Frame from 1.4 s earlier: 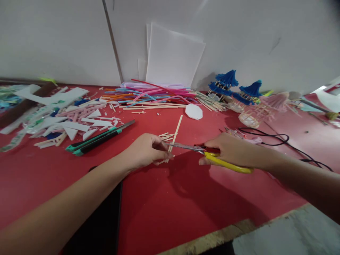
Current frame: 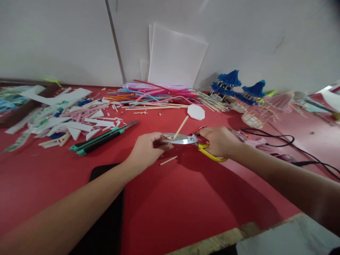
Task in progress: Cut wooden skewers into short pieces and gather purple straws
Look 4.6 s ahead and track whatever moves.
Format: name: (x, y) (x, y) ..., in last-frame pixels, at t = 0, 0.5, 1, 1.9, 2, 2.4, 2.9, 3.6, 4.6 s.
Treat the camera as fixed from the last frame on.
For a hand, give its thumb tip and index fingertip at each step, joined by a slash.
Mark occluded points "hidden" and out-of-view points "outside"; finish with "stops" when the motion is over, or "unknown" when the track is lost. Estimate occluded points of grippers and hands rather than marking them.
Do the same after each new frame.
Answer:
scissors with yellow and red handles: (196, 141) (204, 130) (189, 139) (186, 146) stops
long wooden skewer: (180, 129) (179, 125) (178, 121) (186, 131) (185, 130) (186, 133) (190, 135) (191, 137) (188, 133)
left hand: (172, 145)/(169, 145) (170, 147)/(168, 144) (169, 135)/(167, 137) (171, 145)/(173, 144) (171, 145)/(172, 144) (170, 148)/(172, 147) (168, 151)/(172, 149) (167, 154)/(173, 149) (168, 149)/(172, 148)
right hand: (198, 144)/(201, 139) (196, 133)/(208, 137) (185, 145)/(194, 145) (190, 156)/(190, 148) (190, 156)/(190, 149) (189, 155)/(188, 146) (191, 157)/(190, 148) (188, 155)/(188, 145) (190, 157)/(189, 148)

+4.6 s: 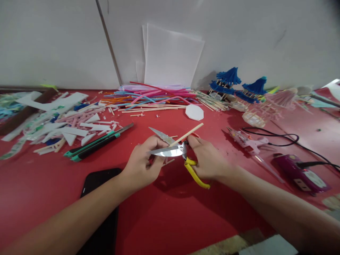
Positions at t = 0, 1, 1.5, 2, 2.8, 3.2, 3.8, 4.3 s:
scissors with yellow and red handles: (184, 151) (183, 150) (182, 149) (190, 132) (197, 130) stops
long wooden skewer: (184, 137) (184, 137) (182, 135) (142, 115) (174, 149) stops
left hand: (164, 154)/(167, 153) (162, 154)/(168, 152) (165, 150)/(167, 152) (143, 127)/(142, 131) (167, 154)/(165, 157) (167, 154)/(164, 157) (166, 152)/(164, 155) (164, 150)/(163, 152)
right hand: (188, 161)/(187, 151) (187, 160)/(186, 150) (182, 159)/(185, 148) (186, 141)/(195, 139) (178, 152)/(173, 147) (177, 152)/(175, 150) (177, 150)/(180, 157) (181, 149)/(176, 149)

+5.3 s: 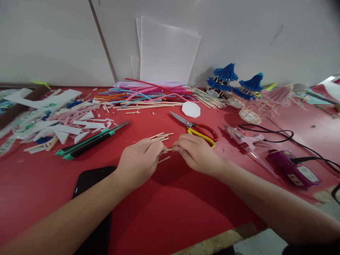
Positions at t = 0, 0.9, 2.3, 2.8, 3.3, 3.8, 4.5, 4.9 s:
green and black utility knife: (91, 142) (91, 142) (91, 142) (91, 142) (91, 142) (91, 142) (91, 142) (101, 135)
long wooden skewer: (169, 149) (116, 107) (116, 111) (116, 111) (116, 111) (116, 111) hidden hidden
short wooden skewer piece: (163, 160) (163, 160) (163, 160) (163, 160) (163, 160) (163, 160) (157, 156) hidden
bunch of short skewer pieces: (161, 137) (161, 137) (161, 137) (161, 137) (161, 137) (161, 137) (154, 145) (157, 141)
left hand: (159, 150)/(160, 153) (155, 140)/(159, 142) (146, 124)/(144, 122) (146, 125)/(144, 122) (145, 125)/(143, 122) (145, 126)/(144, 123) (104, 115)/(106, 110) (106, 138)/(99, 136)
right hand: (176, 147)/(174, 152) (124, 109)/(120, 107) (173, 142)/(161, 136) (173, 143)/(161, 139) (173, 148)/(159, 145) (175, 154)/(163, 159) (157, 159)/(151, 140) (163, 143)/(156, 141)

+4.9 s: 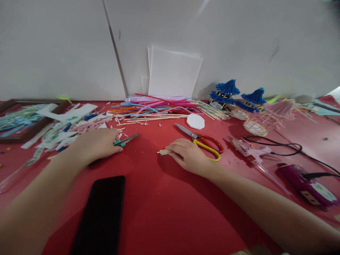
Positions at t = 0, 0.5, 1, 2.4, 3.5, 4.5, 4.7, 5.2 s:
green and black utility knife: (116, 145) (176, 136) (202, 123) (156, 100) (162, 104) (166, 110) (163, 109) (196, 121)
left hand: (119, 147)/(112, 146) (178, 132)/(171, 128) (168, 137)/(170, 125) (137, 136)/(141, 127) (167, 140)/(163, 135) (166, 150)/(166, 153) (169, 155)/(171, 158) (165, 148)/(164, 153)
right hand: (171, 153)/(164, 151) (163, 163)/(163, 154) (187, 145)/(189, 140) (149, 108)/(150, 108) (164, 111)/(165, 102) (170, 117)/(169, 111) (163, 114)/(163, 108) (194, 127)/(192, 123)

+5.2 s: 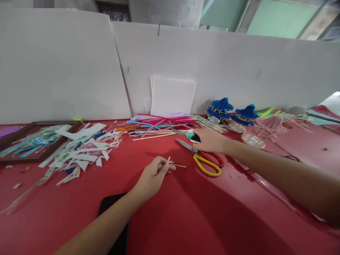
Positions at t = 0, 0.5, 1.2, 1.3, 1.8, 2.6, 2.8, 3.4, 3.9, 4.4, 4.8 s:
scissors with yellow and red handles: (199, 154) (200, 144) (206, 129) (206, 128) (208, 130) stops
green and black utility knife: (197, 138) (213, 143) (211, 125) (209, 124) (193, 144) (198, 150) (197, 159) (189, 179) (189, 186) (189, 188) (194, 182)
bunch of short skewer pieces: (173, 165) (173, 165) (173, 165) (173, 165) (171, 165) (168, 155) (163, 154) stops
short wooden skewer piece: (168, 161) (166, 159) (161, 158) (161, 158) (161, 158) (160, 161) (160, 159) (168, 174) (171, 179) (175, 183) (179, 188)
white foam octagon: (197, 136) (197, 136) (197, 136) (197, 136) (188, 147) (197, 140) (190, 147) (191, 151) stops
left hand: (169, 164)/(168, 168) (167, 162)/(168, 162) (164, 158)/(164, 161) (164, 158)/(164, 161) (164, 159)/(164, 162) (164, 152)/(166, 155) (163, 153)/(165, 155) (171, 174)/(171, 179) (175, 187)/(178, 186) (175, 190)/(177, 187) (179, 187)/(178, 191)
right hand: (195, 143)/(193, 139) (210, 150)/(210, 145) (206, 129)/(209, 128) (203, 130)/(206, 128) (188, 149)/(190, 141) (192, 152)/(192, 148) (189, 160)/(188, 153) (183, 183)/(182, 177) (181, 193)/(185, 191) (181, 194)/(186, 193) (186, 187)/(190, 188)

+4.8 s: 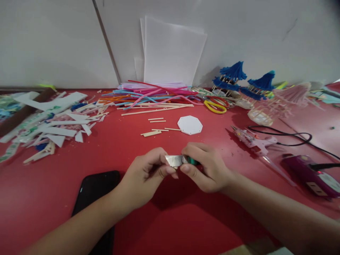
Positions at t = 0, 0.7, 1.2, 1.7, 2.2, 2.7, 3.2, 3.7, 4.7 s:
green and black utility knife: (191, 160) (196, 153) (195, 155) (195, 155) (202, 149) (187, 168) (189, 169) (192, 174) (215, 132)
short wooden skewer piece: (173, 167) (154, 153) (152, 150) (158, 152) (163, 153) (171, 161) (173, 162) (175, 169) (173, 169)
left hand: (172, 166)/(171, 171) (154, 141)/(156, 142) (151, 143)/(154, 141) (161, 143)/(154, 147) (165, 154)/(159, 156) (167, 164)/(171, 164) (170, 163)/(173, 167) (173, 166)/(176, 173) (170, 167)/(175, 178)
right hand: (182, 167)/(186, 167) (186, 157)/(185, 156) (184, 158)/(183, 157) (186, 160)/(184, 157) (194, 151)/(192, 150) (175, 176)/(181, 173) (177, 176)/(181, 172) (180, 182)/(187, 180) (199, 137)/(206, 146)

